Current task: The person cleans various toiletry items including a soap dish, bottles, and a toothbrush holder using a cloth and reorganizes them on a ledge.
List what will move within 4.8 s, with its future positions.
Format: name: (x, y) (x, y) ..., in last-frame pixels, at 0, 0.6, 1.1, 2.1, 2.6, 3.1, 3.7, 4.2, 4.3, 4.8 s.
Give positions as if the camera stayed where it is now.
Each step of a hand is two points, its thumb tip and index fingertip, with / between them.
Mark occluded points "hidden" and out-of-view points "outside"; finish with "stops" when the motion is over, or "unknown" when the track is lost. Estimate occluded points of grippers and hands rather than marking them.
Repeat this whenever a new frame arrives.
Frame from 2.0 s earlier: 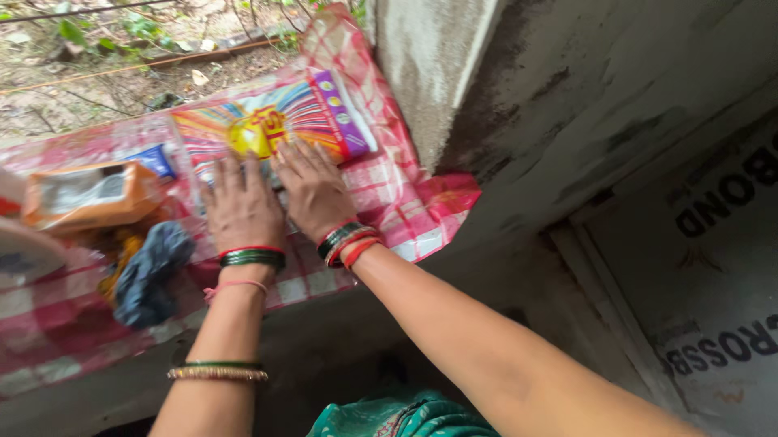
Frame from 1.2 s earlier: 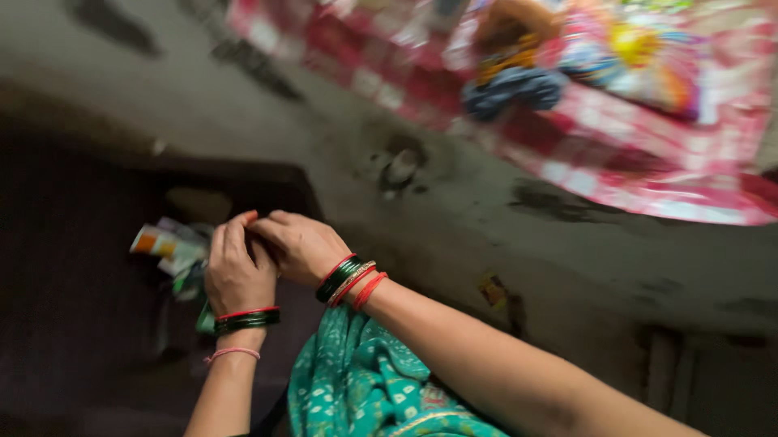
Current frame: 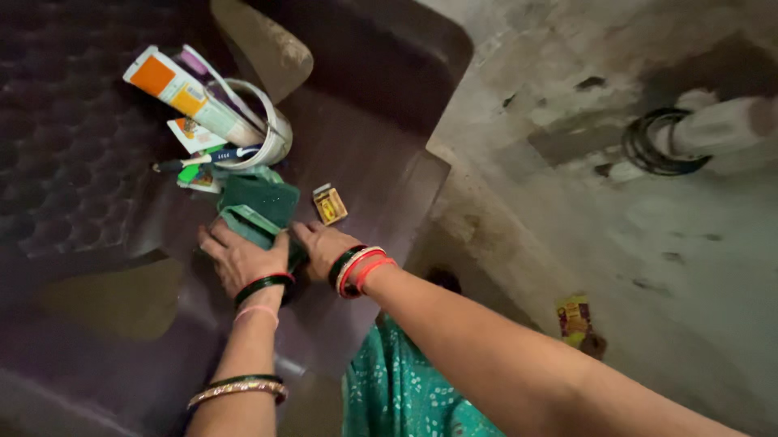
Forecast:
green rectangular tub with scrubber: (259, 235) (271, 246) hidden hidden hidden hidden hidden hidden hidden hidden
left hand: (284, 231)/(213, 216) (274, 229)/(229, 218) (455, 30)/outside unknown
right hand: (305, 270)/(292, 225) (306, 246)/(295, 224) (494, 201)/(487, 150) unknown

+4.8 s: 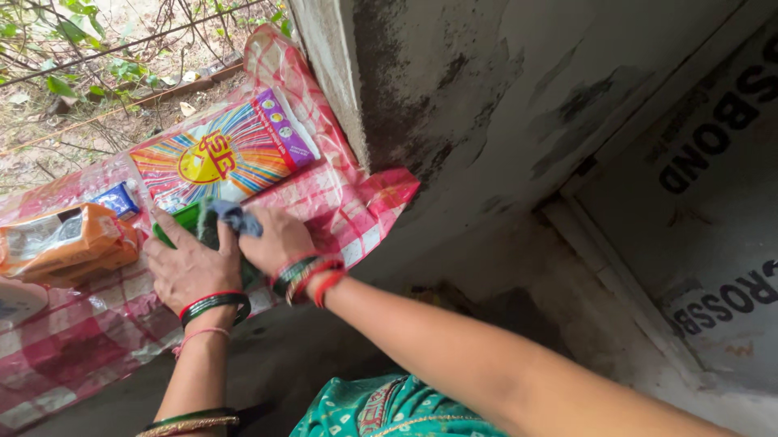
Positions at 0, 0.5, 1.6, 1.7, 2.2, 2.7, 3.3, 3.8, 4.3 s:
green rectangular tub with scrubber: (204, 240) (218, 236) (235, 238) (231, 235) (203, 219) (196, 223) (200, 225) (206, 238) (215, 229)
blue and orange cloth: (238, 220) (253, 192) (204, 165) (204, 194) (235, 182) (227, 180) (235, 213) (195, 195) (212, 188)
left hand: (228, 224)/(155, 212) (259, 250)/(198, 181) (241, 269)/(207, 205) (234, 268)/(207, 209) (184, 239)/(144, 195) (170, 242)/(136, 197) (160, 231)/(130, 198) (257, 237)/(165, 212) (257, 248)/(183, 201)
right hand: (245, 232)/(247, 217) (264, 208)/(269, 183) (224, 174)/(216, 154) (219, 191)/(216, 178) (241, 175)/(249, 159) (238, 183)/(237, 148) (240, 211)/(231, 197) (197, 199)/(195, 186) (218, 187)/(214, 173)

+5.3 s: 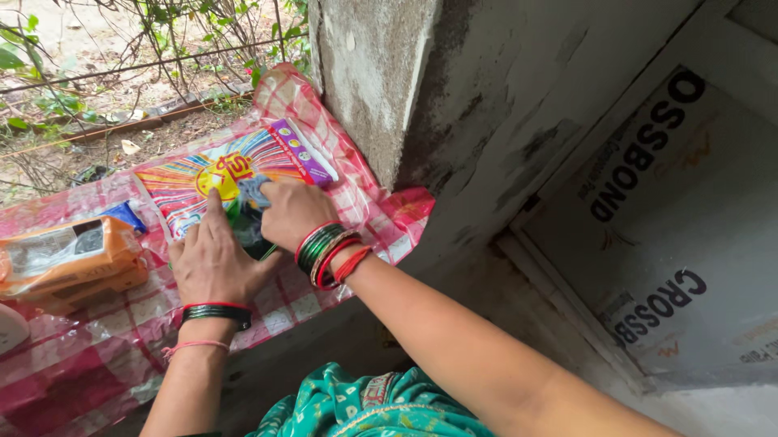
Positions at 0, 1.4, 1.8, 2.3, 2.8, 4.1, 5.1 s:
green rectangular tub with scrubber: (247, 227) (231, 178) (246, 162) (251, 157) (246, 157) (266, 154) (241, 142)
blue and orange cloth: (253, 192) (264, 168) (276, 139) (286, 124) (283, 121) (329, 138) (327, 140)
left hand: (285, 255)/(206, 191) (250, 154)/(209, 155) (258, 143)/(224, 147) (263, 138)/(227, 126) (250, 129)/(204, 121) (247, 121)/(202, 139) (194, 161)/(194, 178)
right hand: (276, 210)/(268, 201) (283, 190)/(283, 169) (294, 152)/(295, 126) (299, 142)/(297, 118) (285, 142)/(269, 132) (313, 154)/(308, 145) (324, 160)/(326, 137)

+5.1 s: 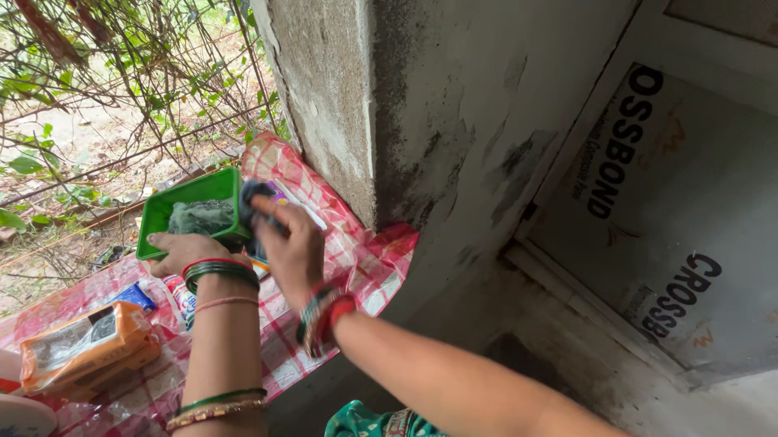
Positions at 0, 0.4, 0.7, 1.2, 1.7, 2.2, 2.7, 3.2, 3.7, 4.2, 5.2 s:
green rectangular tub with scrubber: (194, 215) (186, 222) (215, 242) (229, 261) (232, 297) (218, 308) (220, 309) (206, 325) (216, 319) (215, 277) (290, 240)
blue and orange cloth: (257, 206) (248, 232) (247, 205) (262, 262) (259, 242) (259, 256) (221, 242) (238, 248) (255, 255) (272, 262) (280, 325)
left hand: (147, 240)/(151, 256) (141, 235)/(144, 242) (165, 237)/(192, 228) (259, 235)/(191, 243) (264, 294)/(229, 264) (266, 325)/(227, 268) (277, 333)/(216, 269) (267, 324)/(186, 272) (275, 336)/(213, 269) (260, 290)/(184, 255) (308, 256)/(267, 229)
right hand: (255, 225)/(255, 204) (250, 249)/(254, 229) (252, 204)/(243, 203) (260, 273)/(262, 253) (279, 242)/(269, 234) (267, 262)/(264, 256) (245, 227)/(232, 218) (218, 273)/(223, 274) (227, 266)/(239, 259) (276, 250)/(266, 238) (284, 294)/(321, 261)

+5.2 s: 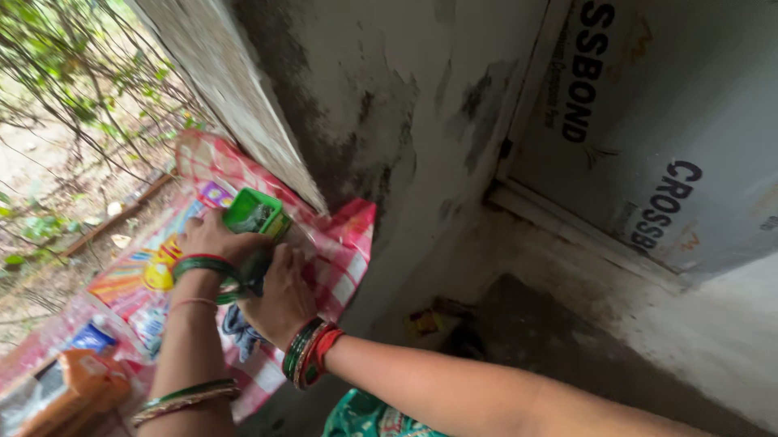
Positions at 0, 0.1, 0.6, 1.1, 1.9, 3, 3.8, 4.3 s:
green rectangular tub with scrubber: (247, 226) (256, 229) (252, 238) (275, 229) stops
blue and orange cloth: (241, 323) (245, 323) (247, 317) (217, 325) (201, 334) outside outside outside
left hand: (267, 241)/(221, 217) (275, 249)/(234, 210) (263, 246)/(200, 210) (214, 243)/(188, 240) (177, 296)/(181, 279) outside outside outside
right hand: (240, 291)/(277, 248) (244, 287)/(280, 257) (243, 283)/(275, 256) (206, 291)/(215, 287) (154, 300)/(172, 296) outside outside outside

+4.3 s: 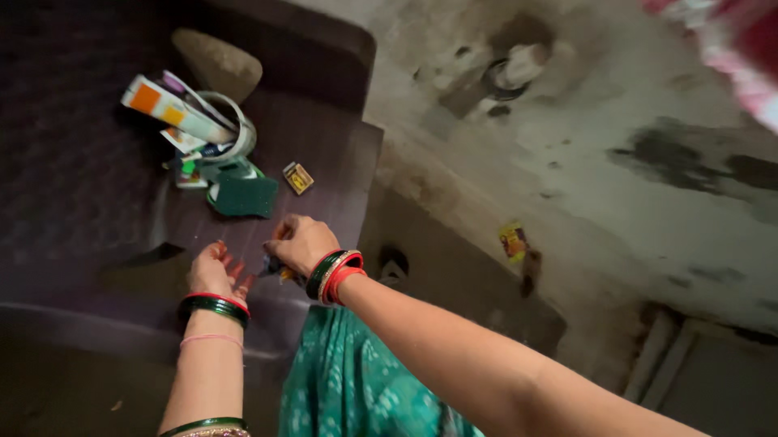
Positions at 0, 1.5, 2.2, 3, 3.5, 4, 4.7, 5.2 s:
blue and orange cloth: (280, 266) (271, 227) (278, 249) (352, 321) (404, 111) (679, 187) outside outside
dark green scouring pad: (246, 195) (249, 255) (260, 279) (260, 279) (260, 279) hidden hidden hidden
green soap dish with white soap: (221, 188) (221, 188) (239, 210) hidden hidden hidden outside outside
left hand: (219, 245)/(224, 242) (242, 244)/(207, 249) (241, 242)/(220, 236) (51, 213)/(186, 126) unknown
right hand: (267, 244)/(280, 243) (262, 199)/(266, 168) (270, 224)/(276, 212) (354, 251)/(332, 199) outside outside outside unknown

